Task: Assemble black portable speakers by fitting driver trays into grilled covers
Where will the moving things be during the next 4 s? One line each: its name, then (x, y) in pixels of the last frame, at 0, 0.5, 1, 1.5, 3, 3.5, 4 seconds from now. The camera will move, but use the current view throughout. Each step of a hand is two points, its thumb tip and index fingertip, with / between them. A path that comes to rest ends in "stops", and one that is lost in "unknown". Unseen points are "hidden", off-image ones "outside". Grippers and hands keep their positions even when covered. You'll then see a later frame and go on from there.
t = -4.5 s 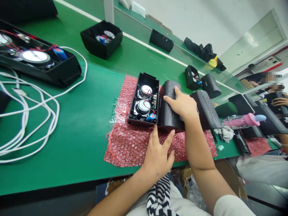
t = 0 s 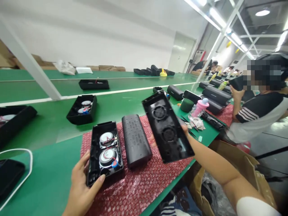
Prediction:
black grilled speaker cover: (135, 139) (135, 139) (135, 139) (135, 139) (136, 140) (117, 145) (114, 147)
black grilled speaker cover: hidden (122, 128) (104, 138) (106, 147) (107, 150) (85, 157) (80, 161)
black speaker driver tray: (106, 154) (108, 150) (109, 151) (116, 166) (110, 173) (85, 184) (85, 190)
black speaker driver tray: (140, 162) hidden hidden hidden (140, 162) (122, 169) (122, 171)
left hand: (103, 171)/(91, 153) (110, 174)/(91, 154) (110, 177)/(84, 158) (113, 176)/(85, 159) (120, 144)/(112, 127) (93, 153)/(73, 139) (82, 156)/(69, 145)

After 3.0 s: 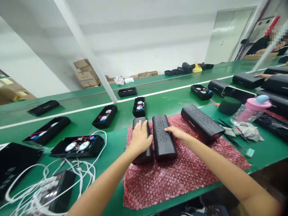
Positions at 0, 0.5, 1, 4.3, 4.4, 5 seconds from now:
black grilled speaker cover: (163, 137) (149, 138) (146, 139) hidden hidden (147, 139)
black grilled speaker cover: (141, 140) (128, 142) stops
black speaker driver tray: (143, 158) (129, 161) (128, 164) (134, 150) stops
black speaker driver tray: (166, 157) (151, 158) (151, 159) hidden hidden (156, 142)
black speaker driver tray: (139, 106) (139, 106) (139, 106) (139, 106) (139, 106) (156, 101)
left hand: (150, 138)/(145, 123) (133, 141)/(123, 129) (127, 141)/(121, 133) (130, 139)/(122, 132) stops
right hand: (165, 130)/(164, 130) (146, 136)/(153, 123) (146, 136)/(150, 122) unknown

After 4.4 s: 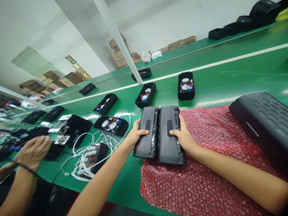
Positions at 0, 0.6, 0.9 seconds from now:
black speaker driver tray: (186, 85) (188, 83) (191, 81)

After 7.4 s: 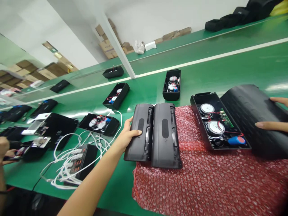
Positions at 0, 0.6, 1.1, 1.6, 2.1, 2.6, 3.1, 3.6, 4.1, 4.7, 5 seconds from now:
black grilled speaker cover: (165, 134) (165, 134) (167, 132) (181, 132) (187, 135) (187, 139) stops
black grilled speaker cover: (140, 132) (140, 133) (142, 132) (143, 132) (149, 133) (146, 134) (145, 133) (136, 131) (140, 131) (144, 132) (143, 131)
black speaker driver tray: (148, 143) (149, 142) (151, 141) (152, 144) (155, 151) (155, 148) (153, 148) (151, 140) (153, 145) (154, 149) (152, 148)
black speaker driver tray: (176, 139) (176, 139) (177, 126) hidden hidden hidden hidden hidden hidden hidden hidden
left hand: (141, 132)/(134, 118) (141, 132)/(134, 118) (144, 132)/(136, 117) (145, 126)/(136, 115) (155, 128)/(145, 113) (148, 128)/(141, 113) (144, 128)/(139, 114) (138, 126)/(136, 113) (143, 127)/(138, 113) (146, 128)/(141, 113) (144, 128)/(140, 114)

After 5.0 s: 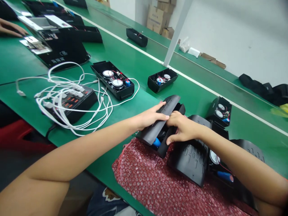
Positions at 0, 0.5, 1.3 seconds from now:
right hand: (165, 147)/(171, 133) (169, 150)/(179, 136) (168, 148)/(170, 130)

